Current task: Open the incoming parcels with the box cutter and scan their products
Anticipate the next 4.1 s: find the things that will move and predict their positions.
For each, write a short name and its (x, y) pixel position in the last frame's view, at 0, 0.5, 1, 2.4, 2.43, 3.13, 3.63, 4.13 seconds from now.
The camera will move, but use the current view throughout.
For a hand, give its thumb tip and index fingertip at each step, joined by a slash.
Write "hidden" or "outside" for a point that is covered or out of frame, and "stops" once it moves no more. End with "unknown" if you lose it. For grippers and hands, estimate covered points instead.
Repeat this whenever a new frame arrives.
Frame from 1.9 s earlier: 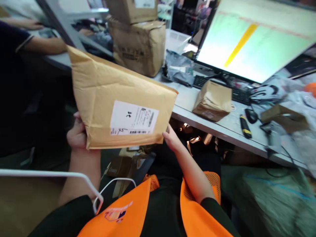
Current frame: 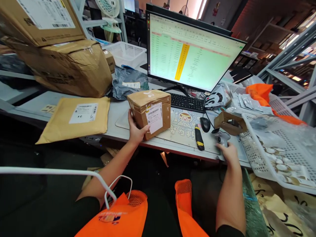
small brown cardboard box: (150, 113) (155, 114) (135, 119) (137, 117) (137, 118) (136, 118) (121, 117) (126, 115)
gray handheld barcode scanner: (223, 141) (196, 145) (229, 145) (232, 147) stops
black and yellow box cutter: (199, 138) (199, 138) (199, 138) (171, 141) (169, 141) (186, 126) (194, 138) (163, 137)
left hand: (150, 126)/(129, 108) (155, 131)/(132, 112) (134, 120)/(143, 104) (143, 129)/(148, 119) (143, 130)/(148, 118) (134, 130)/(143, 122) (114, 130)/(108, 120) (93, 99)/(98, 96)
right hand: (216, 144)/(221, 143) (191, 152)/(193, 145) (227, 139)/(230, 141) (174, 146)/(173, 135) (169, 148)/(169, 136) (185, 130)/(187, 123) (193, 141)/(196, 135) (164, 142)/(163, 132)

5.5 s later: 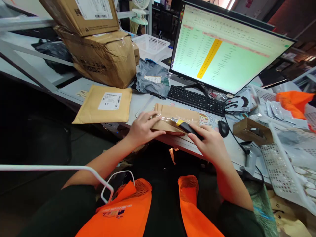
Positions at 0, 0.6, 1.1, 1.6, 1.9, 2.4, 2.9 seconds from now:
small brown cardboard box: (175, 120) (181, 121) (183, 123) (181, 118) (181, 120) (174, 118) (177, 116)
black and yellow box cutter: (188, 128) (203, 130) (209, 134) (221, 143) stops
light blue product box: hidden hidden hidden (183, 117) (183, 117) (183, 117) (175, 117)
left hand: (164, 130)/(162, 116) (168, 132)/(169, 123) (179, 117)/(190, 106) (183, 97)/(188, 97) (181, 99)/(184, 98) (157, 127)/(150, 120) (157, 124)/(162, 111)
right hand: (189, 134)/(188, 125) (207, 135)/(208, 128) (209, 126)/(207, 122) (194, 127)/(201, 122) (196, 143)/(197, 139) (190, 126)/(197, 117) (201, 121)/(200, 127)

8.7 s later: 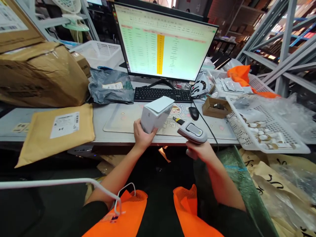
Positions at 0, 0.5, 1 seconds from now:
gray handheld barcode scanner: (193, 133) (220, 122) (219, 127)
light blue product box: (157, 115) (125, 118) (123, 120)
left hand: (155, 128)/(141, 120) (131, 131)/(109, 126) (130, 131)/(114, 132)
right hand: (185, 142)/(185, 135) (212, 119)/(213, 118) (174, 100)/(177, 100)

